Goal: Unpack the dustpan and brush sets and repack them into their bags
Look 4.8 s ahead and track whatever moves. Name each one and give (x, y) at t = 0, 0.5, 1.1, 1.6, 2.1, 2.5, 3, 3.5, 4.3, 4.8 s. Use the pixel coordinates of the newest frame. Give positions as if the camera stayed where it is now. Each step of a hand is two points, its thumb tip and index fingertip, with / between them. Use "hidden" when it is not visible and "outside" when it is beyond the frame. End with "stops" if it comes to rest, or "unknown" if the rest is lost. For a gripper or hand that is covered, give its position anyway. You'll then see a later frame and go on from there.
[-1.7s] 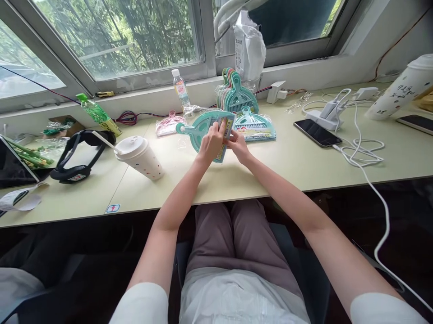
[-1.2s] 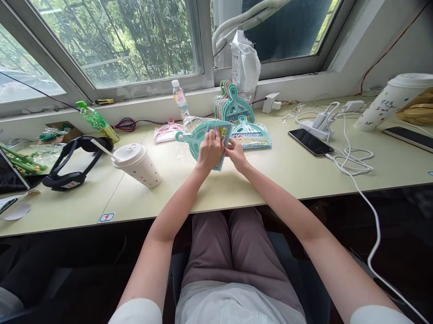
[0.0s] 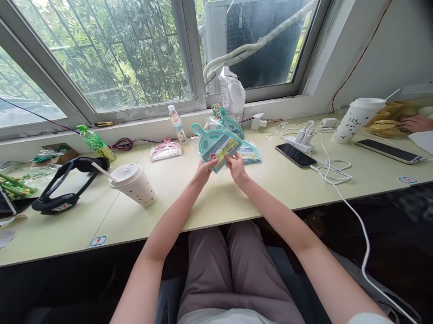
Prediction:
bagged teal dustpan and brush set: (219, 147) (220, 146) (221, 142) (226, 140) (220, 143) (222, 142) (222, 142) (211, 141) (207, 151) (205, 152)
left hand: (220, 156)/(217, 151) (217, 157)/(213, 152) (218, 156)/(212, 151) (222, 155)/(220, 155) (217, 156)/(212, 155) (220, 157)/(213, 155) (219, 157)/(213, 153) (203, 153)/(200, 147) (197, 159)/(200, 158) unknown
right hand: (223, 153)/(227, 151) (223, 153)/(229, 150) (223, 152)/(228, 152) (229, 152)/(231, 150) (224, 156)/(227, 153) (224, 155)/(228, 152) (225, 156)/(228, 153) (232, 144)/(229, 154) (222, 154)/(218, 149) (219, 155)/(218, 151)

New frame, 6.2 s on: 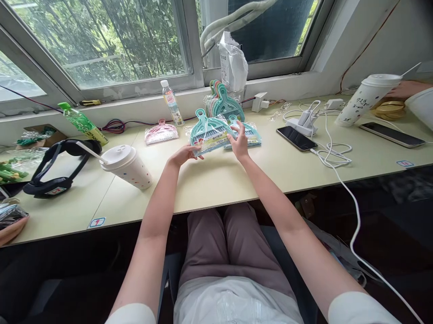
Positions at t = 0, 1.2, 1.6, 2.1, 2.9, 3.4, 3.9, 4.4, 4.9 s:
bagged teal dustpan and brush set: (211, 134) (211, 127) (212, 126) (212, 127) (236, 132) (240, 129) (239, 128) (239, 130) (238, 126)
left hand: (202, 149)/(204, 145) (202, 138)/(198, 134) (203, 138)/(199, 132) (199, 140)/(199, 132) (226, 148)/(228, 144) (230, 137)/(229, 136) (227, 134)/(220, 128) (228, 135)/(222, 130) (239, 141)/(243, 137)
right hand: (227, 133)/(230, 122) (221, 133)/(227, 124) (219, 134)/(224, 131) (225, 129)/(224, 129) (250, 137)/(248, 138) (254, 134)/(255, 133) (253, 129)/(254, 124) (255, 126)/(258, 125) (244, 136)/(238, 139)

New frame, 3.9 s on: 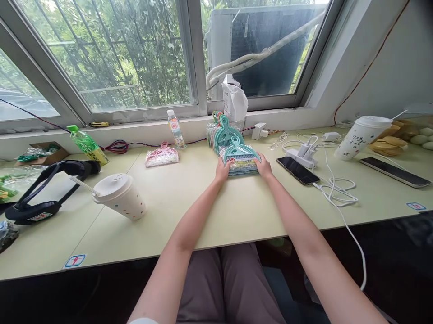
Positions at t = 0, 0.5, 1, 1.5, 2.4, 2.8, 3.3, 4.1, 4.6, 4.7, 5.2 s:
bagged teal dustpan and brush set: (240, 157) (239, 160) (238, 158) (238, 161) (240, 160) (243, 159) (242, 169) stops
pink dustpan: (162, 157) (162, 157) (162, 157) (162, 157) (162, 157) (162, 157) (165, 160) (191, 174) (193, 163) (192, 163) (203, 168)
pink hand brush with white bristles: (162, 155) (162, 155) (162, 155) (162, 155) (162, 155) (162, 155) (165, 159) (191, 174) (190, 162) (189, 162) (199, 169)
clear plastic bag: (162, 158) (162, 158) (162, 158) (162, 158) (162, 158) (162, 158) (165, 161) (191, 176) (193, 164) (192, 164) (201, 168)
printed paper label card: hidden hidden hidden hidden hidden hidden (163, 167) (189, 184) (194, 173) (194, 173) (209, 171)
left hand: (229, 161)/(222, 155) (229, 163)/(223, 157) (240, 170)/(245, 167) (232, 170)/(238, 169) (235, 172)/(239, 169) (197, 161)/(194, 148) (185, 170)/(182, 168) (175, 172)/(177, 171) (174, 166)/(169, 163) (175, 167)/(169, 164) (187, 171)/(191, 169)
right hand: (255, 158)/(255, 153) (257, 156)/(259, 154) (246, 165)/(239, 167) (259, 162)/(254, 161) (256, 160)/(254, 149) (251, 162)/(240, 153) (244, 163)/(236, 165) (194, 191)/(189, 182) (198, 180)/(197, 182) (204, 172)/(202, 176) (216, 168)/(224, 164)

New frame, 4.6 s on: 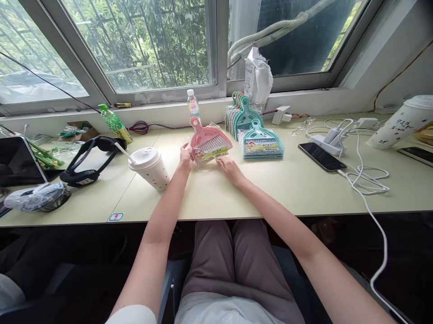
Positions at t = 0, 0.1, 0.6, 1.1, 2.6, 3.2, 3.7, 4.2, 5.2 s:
pink dustpan: (210, 143) (210, 142) (223, 147) (222, 154) (236, 142) (241, 140) (241, 139) (245, 138) (228, 149)
pink hand brush with white bristles: (208, 142) (208, 141) (218, 148) (219, 154) (232, 143) (237, 142) (237, 142) (241, 141) (226, 151)
clear plastic bag: (210, 144) (210, 143) (221, 146) (218, 150) (228, 138) (232, 138) (230, 137) (234, 135) (210, 139)
printed paper label card: (211, 154) (212, 153) (227, 151) (226, 152) (244, 140) (248, 141) (249, 140) (254, 140) (234, 146)
left hand: (193, 146)/(188, 143) (193, 147)/(188, 143) (206, 149)/(209, 148) (195, 140)/(191, 137) (232, 162)/(233, 169) (238, 155)/(235, 162) (235, 156)/(233, 164) (242, 161)/(238, 163) (193, 148)/(191, 142)
right hand: (216, 159)/(214, 162) (222, 151)/(220, 156) (234, 148)/(242, 145) (228, 150)/(232, 145) (249, 142)/(252, 139) (255, 140)/(260, 140) (255, 140)/(260, 139) (257, 144)/(264, 140) (238, 147)/(244, 142)

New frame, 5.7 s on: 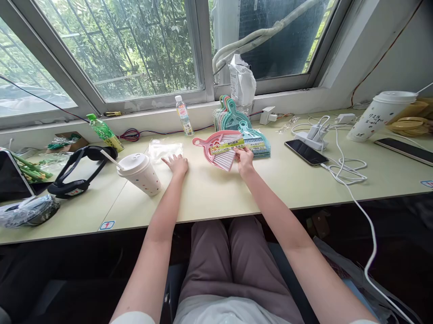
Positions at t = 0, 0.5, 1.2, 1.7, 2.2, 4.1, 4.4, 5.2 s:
pink dustpan: (221, 148) (219, 147) (226, 170) (231, 174) (230, 175) (244, 178) stops
pink hand brush with white bristles: (219, 150) (217, 150) (224, 168) (226, 171) (230, 171) (288, 186) (291, 184) (278, 170)
printed paper label card: (227, 146) (226, 143) (292, 159) stops
left hand: (186, 159)/(182, 151) (195, 140)/(198, 138) (217, 154)/(221, 157) (221, 155)/(221, 162) (224, 155)/(227, 161) (224, 168)/(220, 178) (222, 167)/(225, 158) (217, 167)/(222, 161)
right hand: (234, 148)/(238, 141) (232, 146)/(235, 141) (307, 148)/(298, 156) (223, 161)/(228, 159) (228, 163)/(231, 166) (281, 176)/(281, 176) (283, 175)/(285, 173) (274, 164)/(276, 161)

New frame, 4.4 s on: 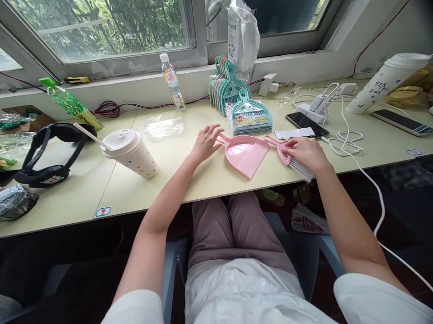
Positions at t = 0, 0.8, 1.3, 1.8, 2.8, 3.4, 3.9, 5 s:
pink dustpan: (246, 155) (246, 155) (249, 154) (249, 155) (249, 157) (250, 150) (226, 138) (214, 126)
pink hand brush with white bristles: (290, 158) (279, 145) (244, 156) (245, 156) (245, 159) (246, 149) (226, 140) (213, 127)
printed paper label card: (294, 133) (294, 133) (294, 133) (294, 133) (294, 133) (294, 133) (294, 133) (248, 176)
left hand: (221, 144)/(224, 134) (215, 144)/(220, 137) (221, 147)/(230, 146) (222, 148)/(229, 145) (221, 148)/(228, 144) (222, 148)/(228, 145) (223, 130)/(227, 126) (207, 132)/(202, 124)
right hand: (283, 150)/(284, 148) (276, 138)/(278, 136) (237, 150)/(236, 147) (238, 151)/(236, 142) (238, 152)/(237, 148) (236, 146)/(236, 149) (225, 122)/(223, 117) (248, 188)/(240, 184)

